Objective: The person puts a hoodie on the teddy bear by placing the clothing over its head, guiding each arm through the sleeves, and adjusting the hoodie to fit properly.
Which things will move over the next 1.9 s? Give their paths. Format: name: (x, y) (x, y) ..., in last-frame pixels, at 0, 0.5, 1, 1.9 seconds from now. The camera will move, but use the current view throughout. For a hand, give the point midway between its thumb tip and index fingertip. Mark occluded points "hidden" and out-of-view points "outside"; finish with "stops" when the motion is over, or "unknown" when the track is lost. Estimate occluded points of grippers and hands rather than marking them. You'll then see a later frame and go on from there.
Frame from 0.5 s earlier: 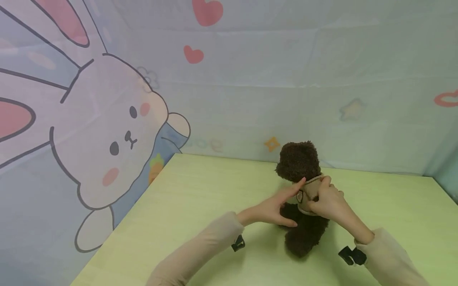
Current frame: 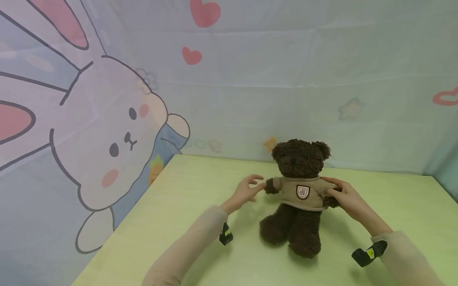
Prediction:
brown teddy bear in a beige hoodie: (299, 197) (289, 198) (287, 201) hidden
right hand: (313, 180) (303, 180) (305, 192) unknown

